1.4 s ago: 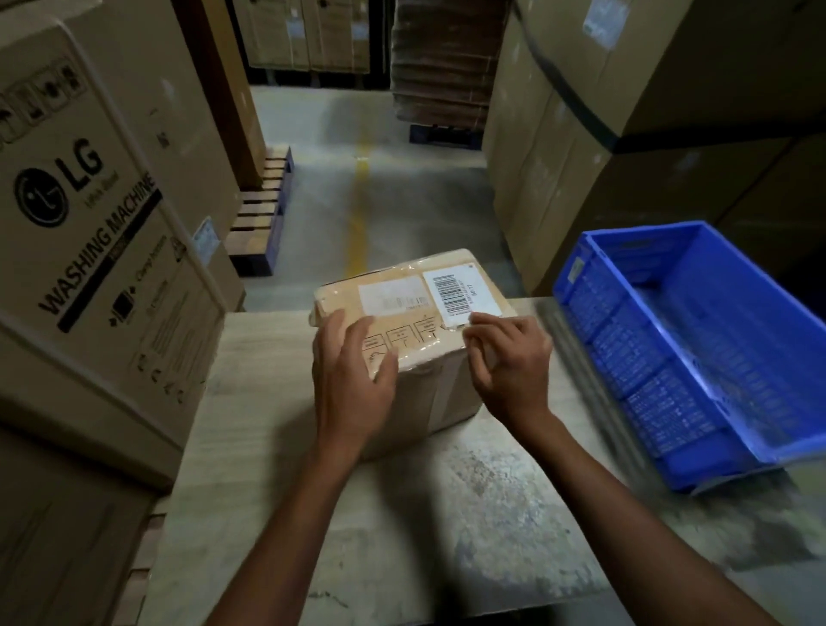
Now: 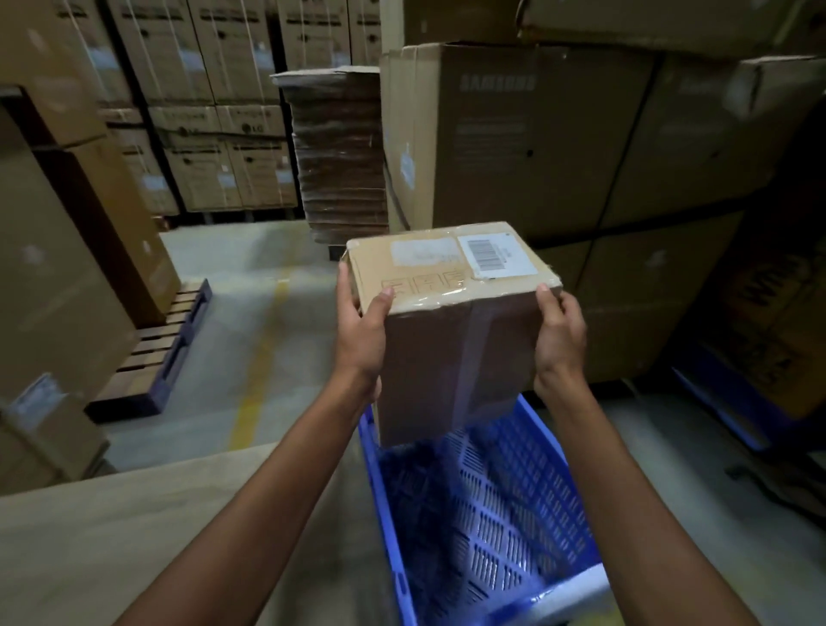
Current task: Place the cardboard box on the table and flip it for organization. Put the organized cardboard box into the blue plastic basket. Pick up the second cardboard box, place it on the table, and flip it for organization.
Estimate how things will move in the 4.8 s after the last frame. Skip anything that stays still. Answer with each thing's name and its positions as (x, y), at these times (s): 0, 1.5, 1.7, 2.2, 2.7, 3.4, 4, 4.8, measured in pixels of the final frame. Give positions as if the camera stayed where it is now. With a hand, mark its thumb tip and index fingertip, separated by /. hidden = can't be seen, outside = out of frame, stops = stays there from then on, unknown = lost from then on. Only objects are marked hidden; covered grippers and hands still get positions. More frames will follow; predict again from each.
cardboard box with barcode label: (452, 329) (426, 378) stops
left hand: (390, 291)/(351, 260) (424, 358)/(414, 321) (434, 392)/(423, 345) (613, 609)/outside unknown
right hand: (540, 284)/(532, 289) (447, 389)/(473, 341) (465, 414)/(506, 372) outside unknown

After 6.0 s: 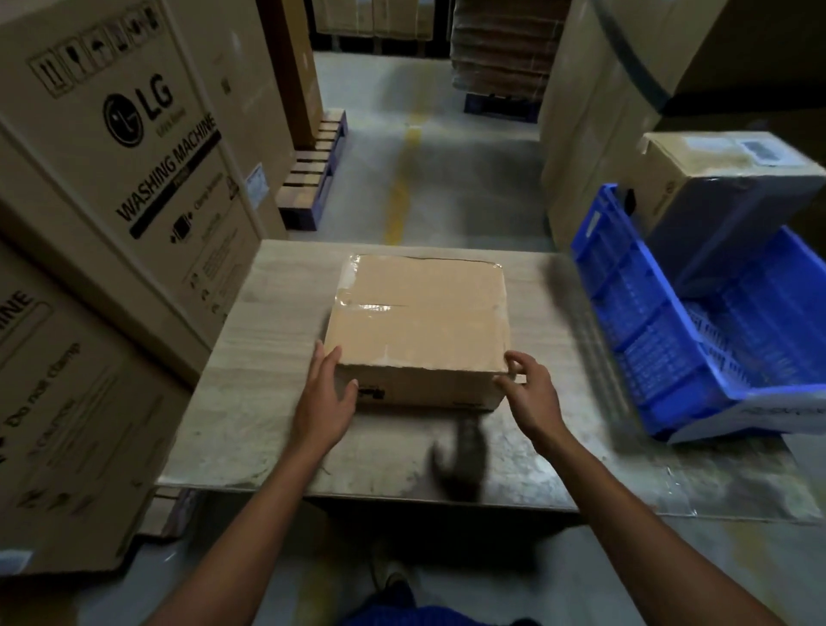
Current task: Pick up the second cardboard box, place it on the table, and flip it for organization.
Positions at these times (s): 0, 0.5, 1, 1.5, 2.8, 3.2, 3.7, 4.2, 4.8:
left hand: (354, 381)/(337, 346) (345, 379)/(346, 359) (380, 368)/(367, 344) (379, 334)/(372, 313) (460, 332)/(466, 313) (464, 318)/(473, 301) (465, 324)/(467, 304) (444, 347)/(445, 322) (388, 340)/(383, 307)
right hand: (494, 375)/(504, 351) (468, 374)/(488, 349) (390, 375)/(410, 357) (383, 348)/(398, 329) (465, 319)/(475, 303) (480, 303)/(485, 297) (478, 315)/(484, 293) (469, 345)/(475, 317) (392, 346)/(407, 317)

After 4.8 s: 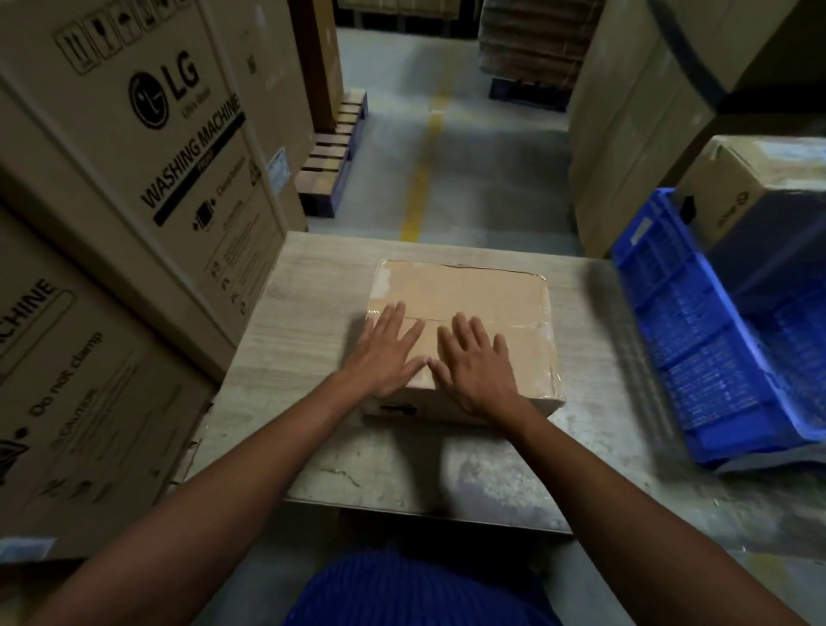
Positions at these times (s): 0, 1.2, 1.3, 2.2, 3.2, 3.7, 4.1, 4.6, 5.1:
torn PICO cardboard box: (461, 339) (461, 339) (461, 339) (466, 302) stops
left hand: (427, 351)/(421, 314) (454, 310)/(439, 274) (431, 301)/(405, 272) (395, 258)/(380, 256) (457, 293)/(447, 290) (460, 285)/(449, 246) (453, 264)/(434, 232) (446, 258)/(425, 229) (448, 274)/(439, 245)
right hand: (433, 358)/(446, 326) (480, 321)/(496, 296) (500, 316)/(525, 300) (564, 280)/(575, 299) (464, 303)/(480, 320) (458, 293)/(472, 280) (503, 273)/(505, 280) (500, 270)/(528, 245) (474, 284)/(489, 250)

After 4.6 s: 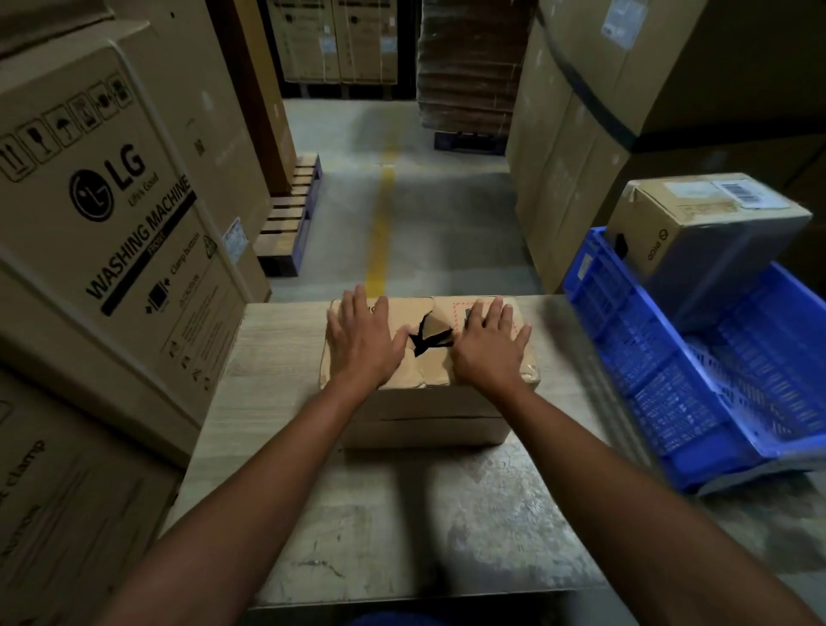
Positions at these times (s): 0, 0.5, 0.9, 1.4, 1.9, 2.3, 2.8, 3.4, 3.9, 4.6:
left hand: (403, 323)/(380, 296) (408, 339)/(395, 309) (373, 324)/(327, 305) (363, 345)/(320, 309) (355, 389)/(342, 387) (392, 404)/(379, 378) (399, 386)/(386, 365) (395, 371)/(393, 358) (381, 350)/(361, 330) (381, 338)/(349, 313)
right hand: (457, 328)/(480, 299) (434, 345)/(444, 309) (467, 342)/(498, 320) (487, 332)/(537, 305) (470, 393)/(490, 390) (413, 410)/(430, 374) (417, 389)/(427, 367) (432, 376)/(443, 367) (449, 349)/(463, 350) (441, 349)/(465, 319)

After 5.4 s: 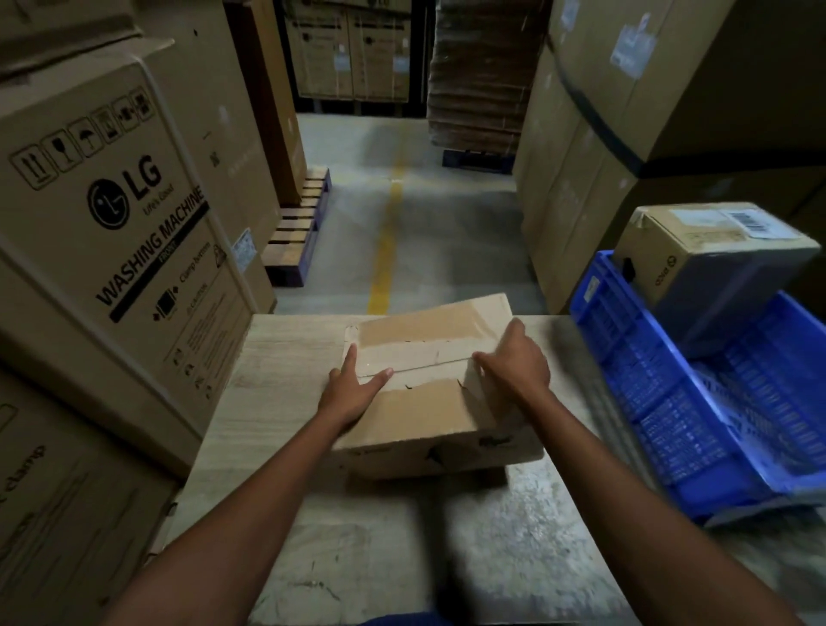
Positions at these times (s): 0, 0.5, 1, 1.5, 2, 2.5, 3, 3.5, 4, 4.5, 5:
torn PICO cardboard box: (435, 387) (409, 371) (407, 369) (419, 372) (416, 373) (416, 373) (416, 373) (419, 376) (423, 367) (432, 416) (427, 423)
left hand: (392, 370)/(353, 346) (358, 356)/(360, 352) (374, 328)/(382, 313) (370, 335)/(364, 319) (396, 378)/(395, 365) (418, 360)/(416, 323) (418, 326)/(416, 297) (387, 290)/(363, 289) (347, 302)/(395, 310) (353, 397)/(411, 410) (343, 366)/(371, 396)
right hand: (474, 354)/(510, 330) (423, 305)/(416, 309) (421, 340)/(450, 304) (424, 377)/(432, 358) (432, 380)/(435, 368) (421, 365)/(425, 343) (421, 326)/(424, 301) (430, 320)/(456, 312) (490, 312)/(460, 337) (505, 399)/(470, 415) (508, 369)/(481, 387)

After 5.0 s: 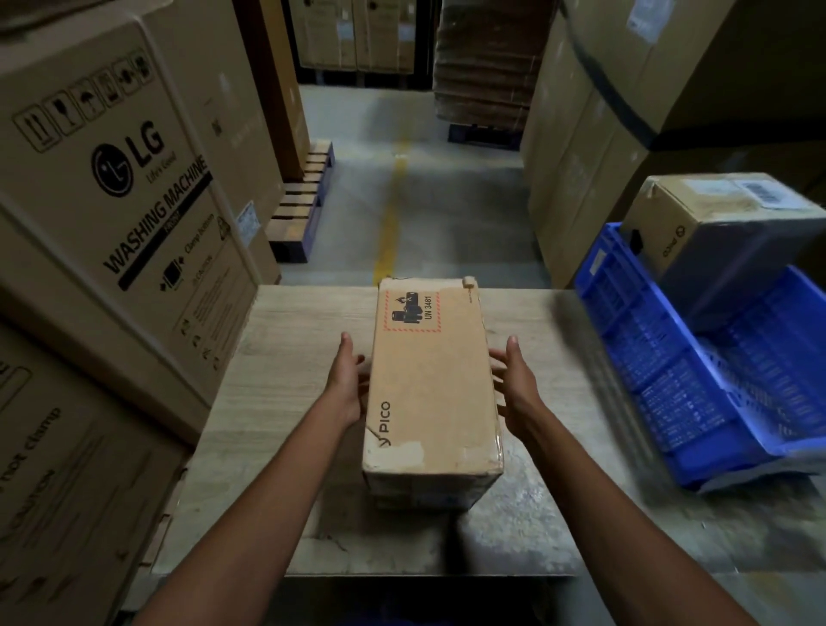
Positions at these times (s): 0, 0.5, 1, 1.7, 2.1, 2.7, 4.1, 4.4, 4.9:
torn PICO cardboard box: (431, 387) (440, 366) (433, 340) (435, 347) (435, 347) (435, 347) (474, 317) (496, 309) (730, 195)
left hand: (349, 331)/(376, 363) (369, 281)/(416, 295) (364, 293)/(410, 302) (420, 359)/(419, 354) (426, 365)/(421, 361) (426, 296)/(423, 292) (430, 273)/(388, 266) (441, 283)/(435, 285) (625, 148)/(592, 155)
right hand: (513, 334)/(484, 354) (519, 295)/(475, 318) (504, 302)/(463, 311) (460, 358)/(456, 348) (453, 355)/(452, 354) (440, 305)/(451, 298) (500, 342)/(487, 295) (544, 324)/(565, 303) outside/(814, 161)

